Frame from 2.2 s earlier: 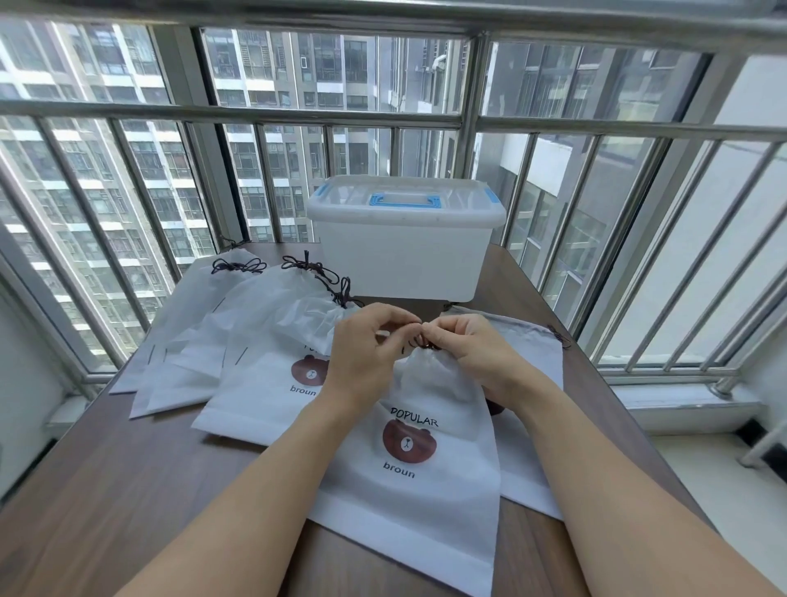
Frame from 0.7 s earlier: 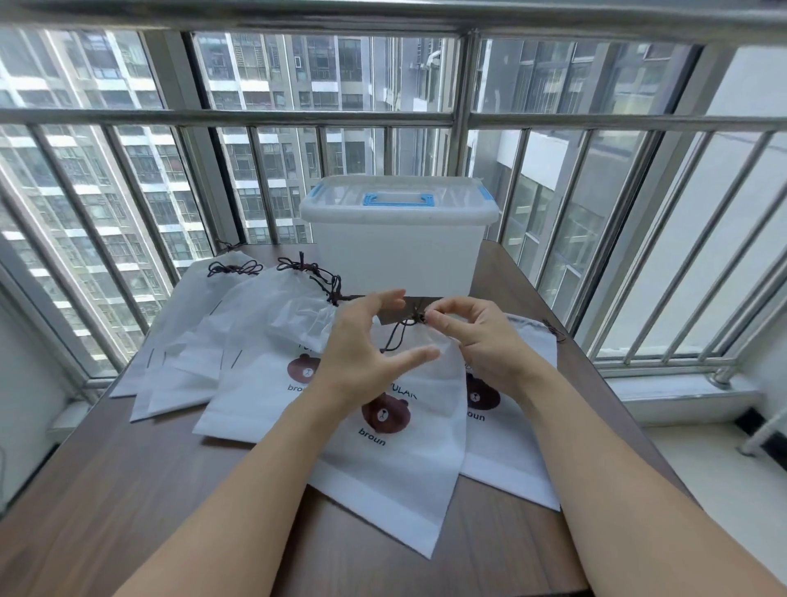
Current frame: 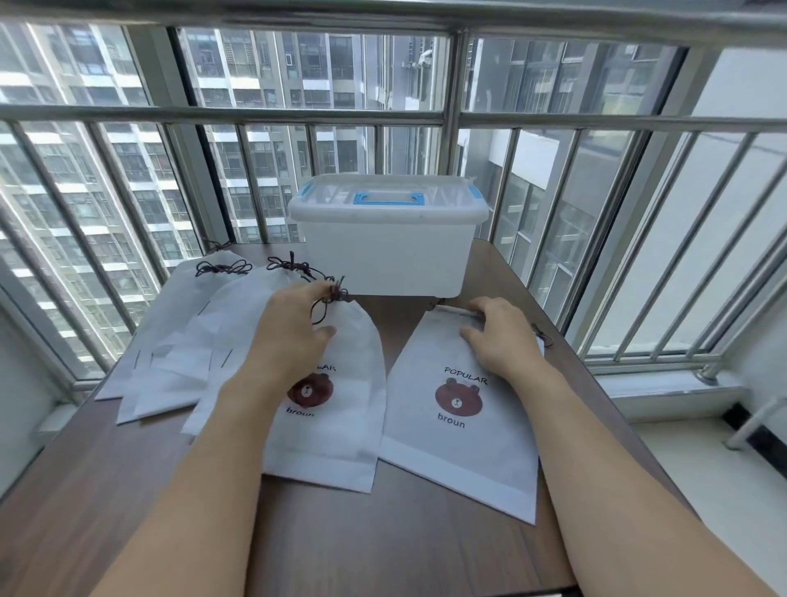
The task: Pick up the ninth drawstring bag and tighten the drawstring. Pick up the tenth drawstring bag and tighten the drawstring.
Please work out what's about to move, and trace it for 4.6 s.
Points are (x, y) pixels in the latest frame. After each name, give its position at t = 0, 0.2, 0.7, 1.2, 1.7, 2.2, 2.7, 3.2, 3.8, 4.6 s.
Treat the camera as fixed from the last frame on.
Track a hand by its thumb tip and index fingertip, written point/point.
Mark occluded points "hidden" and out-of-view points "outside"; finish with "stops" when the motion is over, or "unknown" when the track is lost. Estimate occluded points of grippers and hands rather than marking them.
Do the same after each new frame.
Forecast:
white drawstring bag with bear print: (312, 391) (282, 389) stops
white drawstring bag with bear print: (459, 400) (450, 401) (467, 391) (428, 361) (410, 399) (413, 433) (400, 429) (415, 441) (419, 441) (426, 454)
left hand: (328, 328)/(336, 284) (317, 330)/(341, 258) (383, 299)/(409, 330) (367, 303)/(364, 287) (363, 300)/(359, 283) (322, 284)/(358, 292) (291, 273)/(305, 287) (216, 259)/(228, 299) (343, 283)/(354, 297) (398, 328)/(403, 339)
right hand: (463, 329)/(471, 305) (480, 317)/(465, 313) (479, 302)/(469, 295) (456, 272)/(424, 297) (436, 345)/(409, 338) (449, 311)/(433, 317) (485, 287)/(489, 294) (524, 284)/(519, 293) (416, 318)/(428, 348) (393, 320)/(379, 308)

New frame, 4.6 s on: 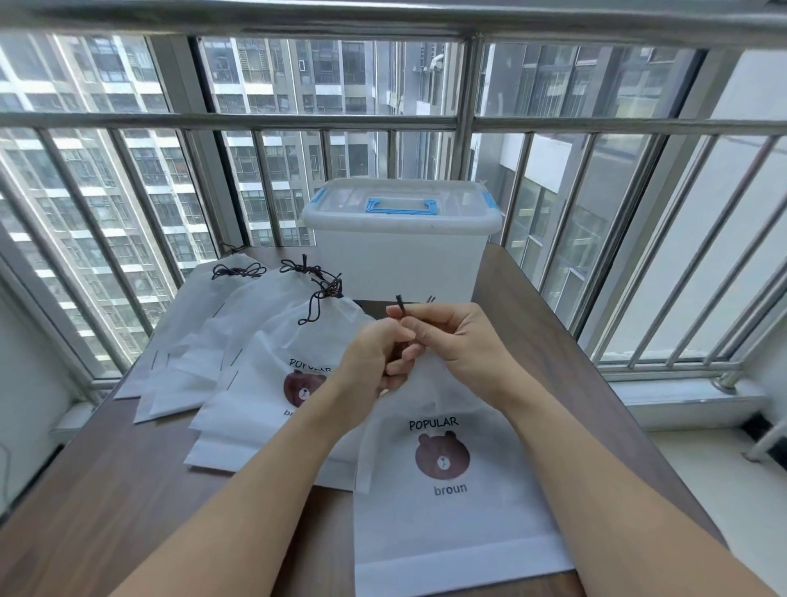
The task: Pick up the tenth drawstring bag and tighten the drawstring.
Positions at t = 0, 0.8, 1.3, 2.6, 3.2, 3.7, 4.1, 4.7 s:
white drawstring bag with bear print: (443, 458) (442, 474) (432, 484) (445, 437) (442, 463) (448, 467) (438, 444) (425, 461)
left hand: (413, 331)/(418, 342) (386, 307)/(420, 306) (398, 301)/(418, 308) (298, 271)/(324, 301) (327, 268)/(345, 298) (419, 348)/(406, 355) (418, 316)/(411, 343) (406, 299)/(418, 329)
right hand: (408, 323)/(394, 311) (438, 308)/(426, 282) (404, 353)/(403, 360) (503, 281)/(500, 287) (476, 288)/(469, 297) (422, 357)/(470, 370) (434, 315)/(437, 340) (423, 333)/(439, 360)

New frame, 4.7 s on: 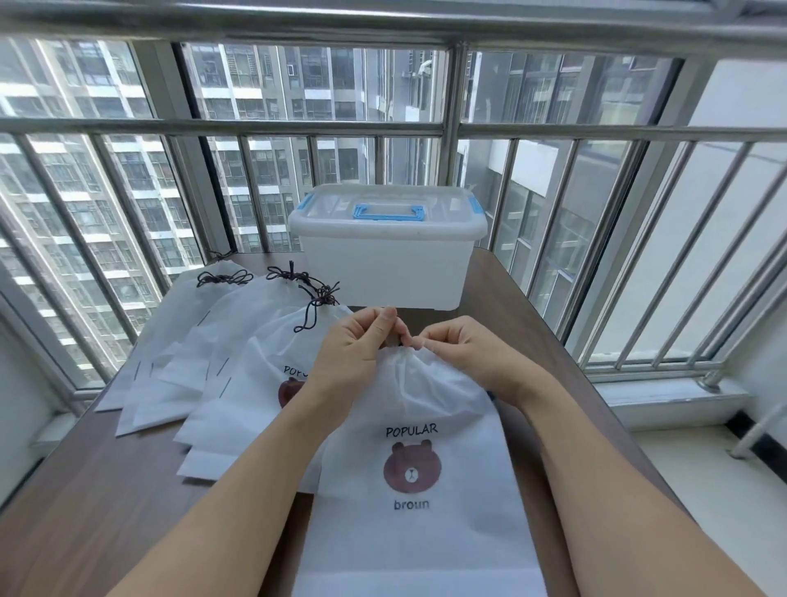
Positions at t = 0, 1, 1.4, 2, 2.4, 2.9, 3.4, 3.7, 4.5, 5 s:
white drawstring bag with bear print: (413, 468) (422, 485) (430, 478) (420, 484) (430, 478) (430, 470) (426, 476) (427, 483) (424, 465) (421, 450)
left hand: (392, 306)/(404, 335) (405, 320)/(425, 337) (408, 327)/(428, 331) (410, 327)/(432, 333) (411, 330)/(427, 332) (402, 327)/(401, 321) (416, 342)/(417, 334) (405, 331)/(417, 345) (385, 316)/(411, 327) (393, 318)/(397, 324)
right hand: (410, 339)/(425, 366) (413, 336)/(397, 324) (421, 308)/(418, 321) (428, 306)/(426, 324) (431, 313)/(430, 323) (429, 326)/(431, 296) (414, 316)/(409, 312) (408, 323)/(403, 316) (405, 331)/(405, 338) (410, 334)/(397, 329)

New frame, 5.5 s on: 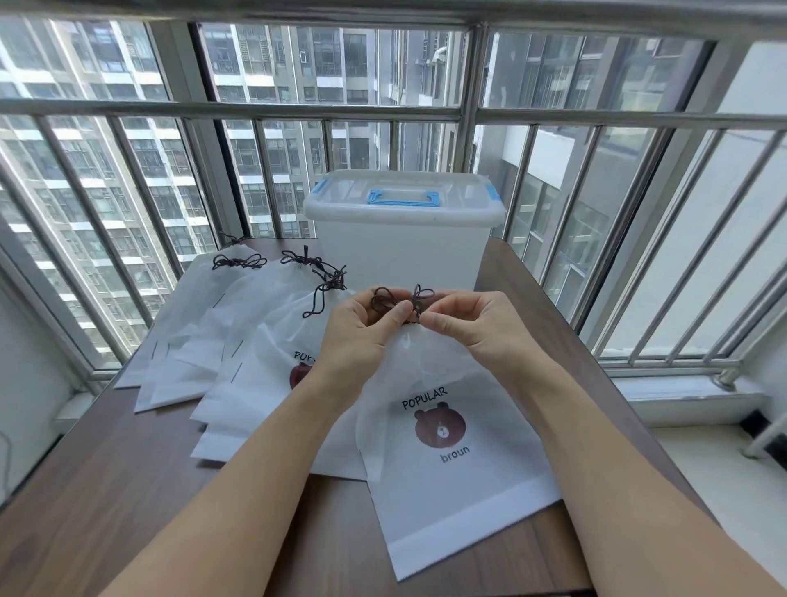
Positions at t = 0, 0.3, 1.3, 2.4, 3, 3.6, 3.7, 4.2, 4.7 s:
white drawstring bag with bear print: (440, 427) (435, 438) (433, 440) (418, 447) (418, 453) (423, 449) (427, 447) (413, 456) (427, 464)
left hand: (408, 307)/(412, 298) (407, 307)/(408, 305) (409, 311)/(408, 303) (413, 317)/(417, 310) (418, 318)/(421, 317) (410, 314)/(420, 314) stops
right hand: (420, 318)/(424, 321) (419, 318)/(417, 318) (411, 320)/(431, 313) (429, 325)/(421, 311) (435, 307)/(439, 312) (413, 329)/(416, 326) (411, 324)/(425, 321) (417, 330)/(431, 330) (422, 331)/(418, 329)

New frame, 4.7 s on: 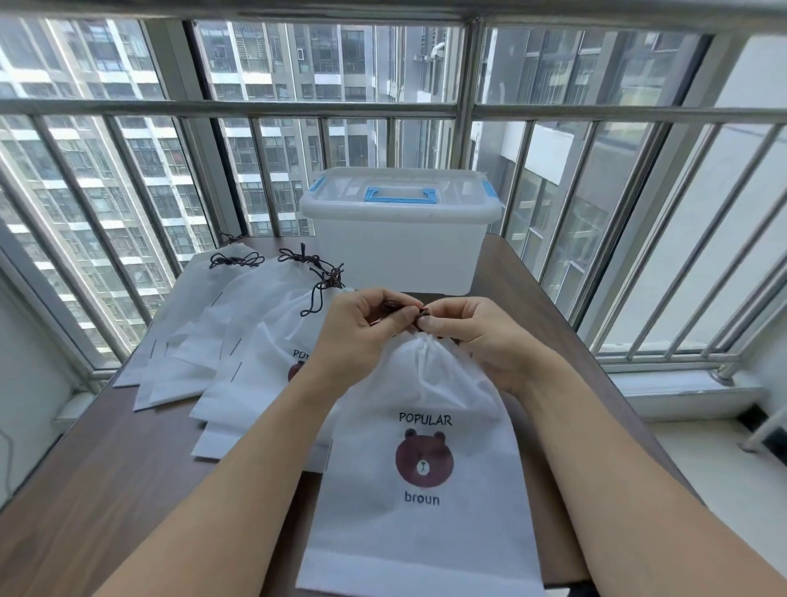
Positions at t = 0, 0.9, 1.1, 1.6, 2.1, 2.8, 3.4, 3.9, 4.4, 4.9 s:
white drawstring bag with bear print: (424, 459) (410, 455) (425, 453) (409, 444) (406, 444) (404, 438) (407, 435) (410, 445) stops
right hand: (419, 327)/(415, 325) (438, 312)/(414, 328) (442, 300)/(416, 325) (425, 324)/(410, 308) (431, 327)/(418, 321) (422, 322)/(415, 306) (434, 320)/(410, 310) (418, 319)/(409, 324) (409, 324)/(418, 332) (411, 325)/(407, 327)

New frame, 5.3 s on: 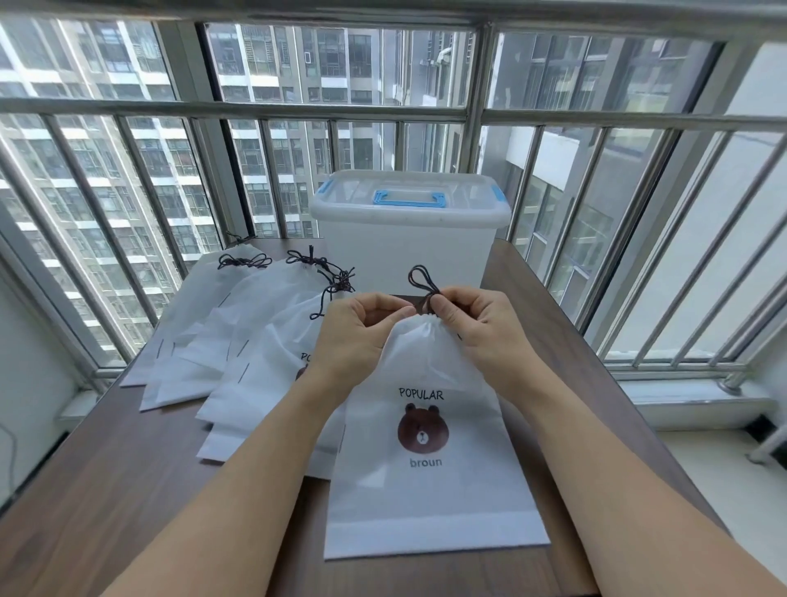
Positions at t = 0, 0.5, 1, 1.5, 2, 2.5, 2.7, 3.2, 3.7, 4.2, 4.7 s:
white drawstring bag with bear print: (423, 431) (430, 445) (418, 437) (426, 420) (403, 424) (414, 428) (415, 430) (406, 428) (412, 429) (412, 434) (411, 435)
left hand: (411, 311)/(413, 311) (417, 318)/(425, 323) (422, 324)/(425, 320) (419, 310)/(426, 311) (416, 314)/(417, 308) (408, 305)/(427, 326) (433, 319)/(423, 327) (418, 317)/(405, 293) (421, 325)/(420, 299) (413, 309)/(415, 303) (401, 317)/(414, 305)
right hand: (432, 300)/(422, 313) (424, 314)/(419, 318) (422, 308)/(421, 316) (424, 298)/(418, 312) (423, 303)/(419, 316) (422, 304)/(416, 313) (422, 307)/(416, 316) (422, 303)/(416, 312) (422, 305)/(416, 313) stops

